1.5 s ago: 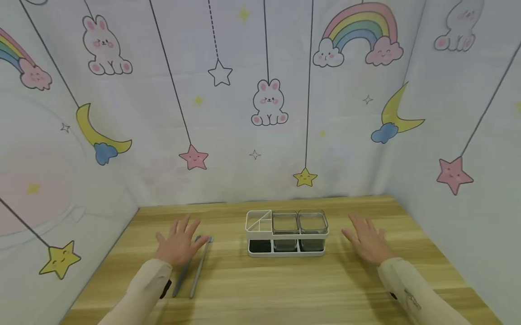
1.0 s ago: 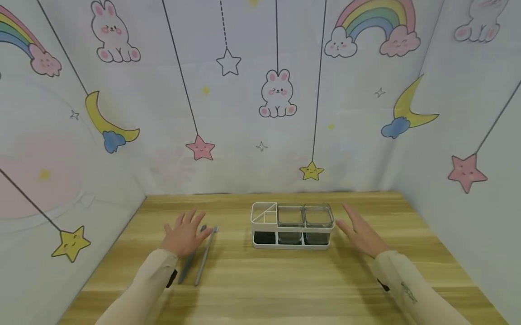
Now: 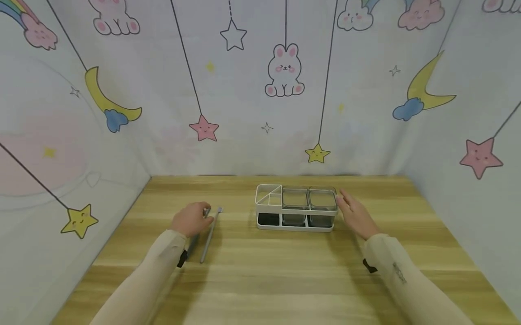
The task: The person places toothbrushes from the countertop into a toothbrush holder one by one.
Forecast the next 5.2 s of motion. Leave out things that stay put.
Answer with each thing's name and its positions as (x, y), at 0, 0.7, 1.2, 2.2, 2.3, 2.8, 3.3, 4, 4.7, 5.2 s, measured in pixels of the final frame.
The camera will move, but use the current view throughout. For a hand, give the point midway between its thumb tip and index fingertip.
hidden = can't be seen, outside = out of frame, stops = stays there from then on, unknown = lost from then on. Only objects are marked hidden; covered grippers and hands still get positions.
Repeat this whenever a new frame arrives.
light gray toothbrush: (210, 235) (210, 235) (210, 235) (211, 232) (211, 232) (210, 227) (212, 214) (217, 200) (221, 188) (223, 179)
left hand: (209, 212) (212, 215) (211, 222) (209, 225) (209, 224) (211, 217) (212, 206) (214, 192) (215, 180) (217, 170)

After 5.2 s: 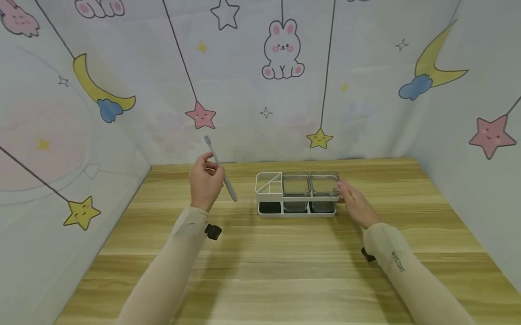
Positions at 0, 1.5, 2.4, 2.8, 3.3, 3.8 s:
light gray toothbrush: (221, 169) (245, 158) (257, 161) (264, 165) (268, 173) (272, 181)
left hand: (215, 160) (239, 150) (252, 154) (258, 158) (263, 166) (267, 170)

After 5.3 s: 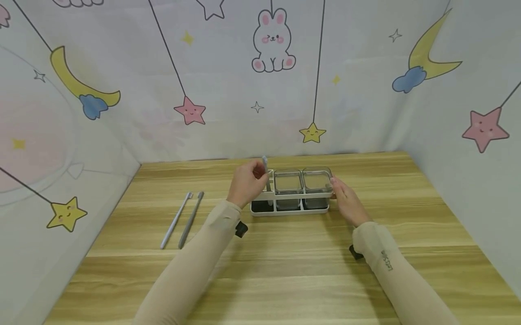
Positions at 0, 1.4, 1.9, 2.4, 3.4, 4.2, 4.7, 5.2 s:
left hand: (264, 173) (235, 162) (222, 165) (215, 172) (196, 192) (192, 203) (191, 206) (192, 208)

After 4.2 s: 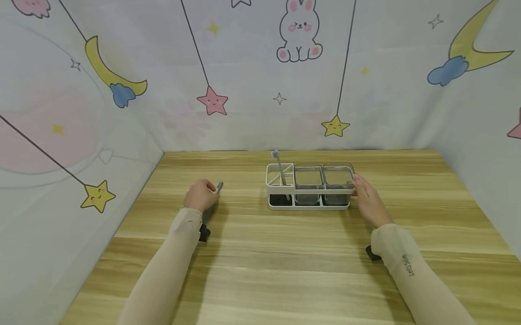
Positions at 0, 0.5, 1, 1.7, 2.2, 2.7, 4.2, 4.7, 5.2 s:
dark gray toothbrush: (211, 209) (211, 209) (214, 209) (215, 209) (216, 208) (216, 199) (225, 181) (226, 176) (231, 172)
left hand: (212, 193) (211, 197) (212, 198) (213, 199) (214, 198) (215, 188) (221, 169) (220, 162) (223, 159)

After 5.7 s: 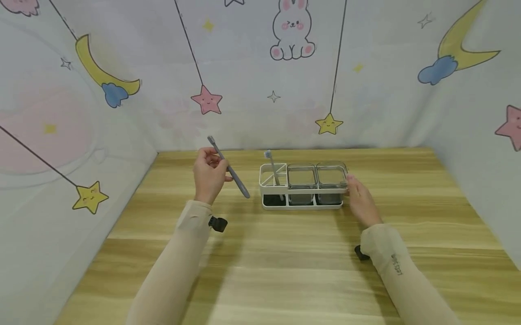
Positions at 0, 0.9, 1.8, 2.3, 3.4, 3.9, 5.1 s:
dark gray toothbrush: (230, 168) (235, 162) (251, 160) (260, 161) (272, 168) (277, 177) (278, 177)
left hand: (219, 156) (224, 153) (239, 152) (248, 152) (266, 162) (272, 167) (276, 170)

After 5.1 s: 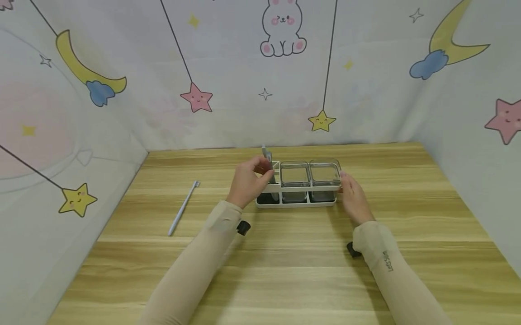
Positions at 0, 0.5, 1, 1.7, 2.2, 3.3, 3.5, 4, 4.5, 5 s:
left hand: (268, 169) (268, 169) (266, 168) (263, 165) (260, 162) (229, 157) (221, 158) (207, 169) (197, 177) (191, 183)

